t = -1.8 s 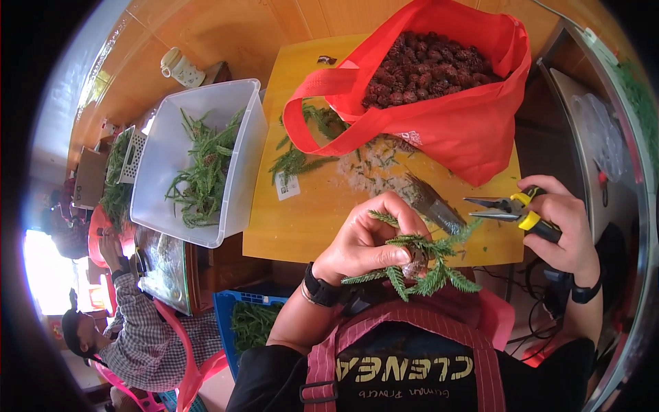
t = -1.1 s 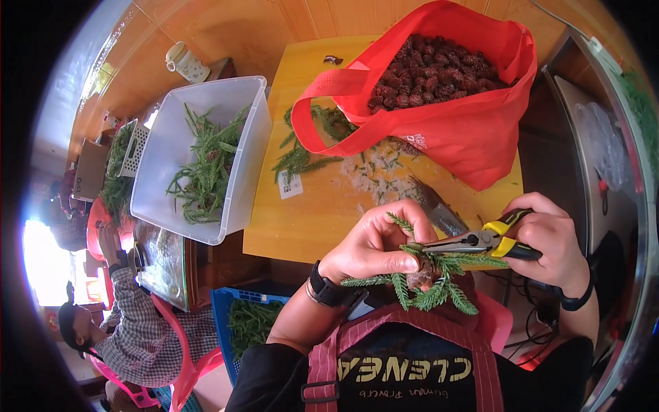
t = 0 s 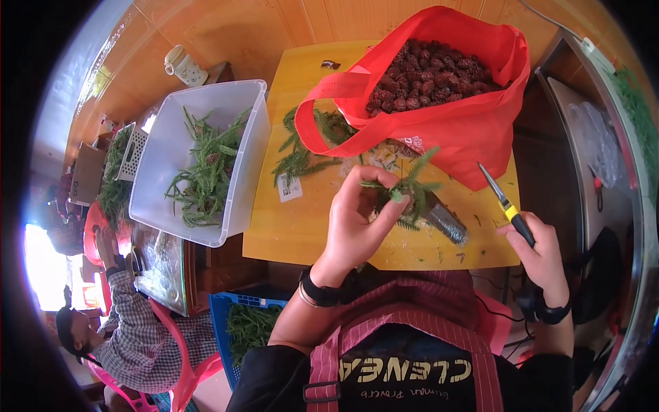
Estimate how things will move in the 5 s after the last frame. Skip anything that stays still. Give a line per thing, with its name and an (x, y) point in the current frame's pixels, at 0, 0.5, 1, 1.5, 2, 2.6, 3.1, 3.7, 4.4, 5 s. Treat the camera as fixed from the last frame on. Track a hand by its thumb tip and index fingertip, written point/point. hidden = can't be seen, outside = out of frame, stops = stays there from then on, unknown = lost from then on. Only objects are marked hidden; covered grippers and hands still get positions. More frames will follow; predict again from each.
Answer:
yellow and black needle-nose pliers: (508, 207) (480, 208) (477, 212) (477, 212) (477, 212) (477, 212) (477, 212) (477, 212) hidden hidden
green fir sprig bundle with pine cone: (407, 196) (426, 229) (438, 241) (432, 244) (429, 237) (431, 257) (431, 254) (434, 259) (433, 264) (434, 243)
left hand: (403, 200)/(392, 183) (422, 242)/(411, 214) (440, 256)/(434, 242) (432, 253)/(438, 240) (431, 245)/(433, 231) (428, 264)/(432, 240) (430, 256)/(428, 231) (434, 266)/(431, 234) (435, 272)/(431, 236) (436, 253)/(428, 226)
right hand: (510, 237)/(509, 233) (494, 229)/(501, 214) (457, 243)/(466, 188) (459, 252)/(455, 227) (456, 230)/(482, 223) (456, 255)/(462, 225) (462, 247)/(459, 217) (468, 241)/(470, 216) (470, 249)/(473, 226) (469, 229)/(471, 210)

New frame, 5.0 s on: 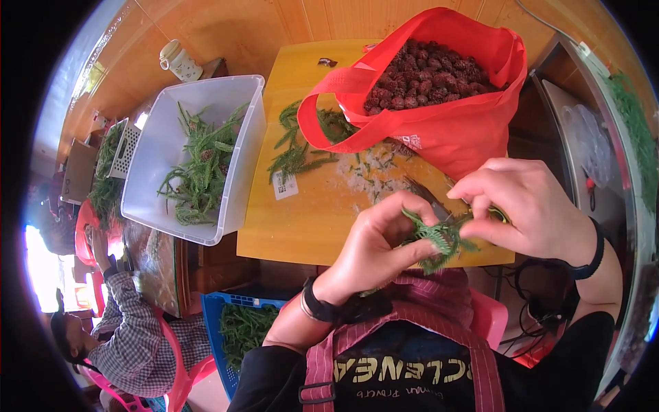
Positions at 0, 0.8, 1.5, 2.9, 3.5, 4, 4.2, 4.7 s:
yellow and black needle-nose pliers: hidden hidden hidden (477, 207) (514, 211) (495, 232) stops
green fir sprig bundle with pine cone: (437, 239) (439, 248) (435, 219) (439, 235) (434, 234) (430, 237) (428, 239) (426, 241)
left hand: (438, 249)/(430, 222) (436, 254)/(432, 226) (432, 236)/(437, 225) (433, 249)/(436, 208) (422, 244)/(434, 212) (423, 245)/(436, 217) (425, 246)/(434, 221) (426, 239)/(431, 222)
right hand: (470, 225)/(473, 206) (463, 229)/(467, 210) (465, 210)/(476, 197) (486, 234)/(491, 213) (516, 238)/(521, 237) (504, 262)/(526, 251) stops

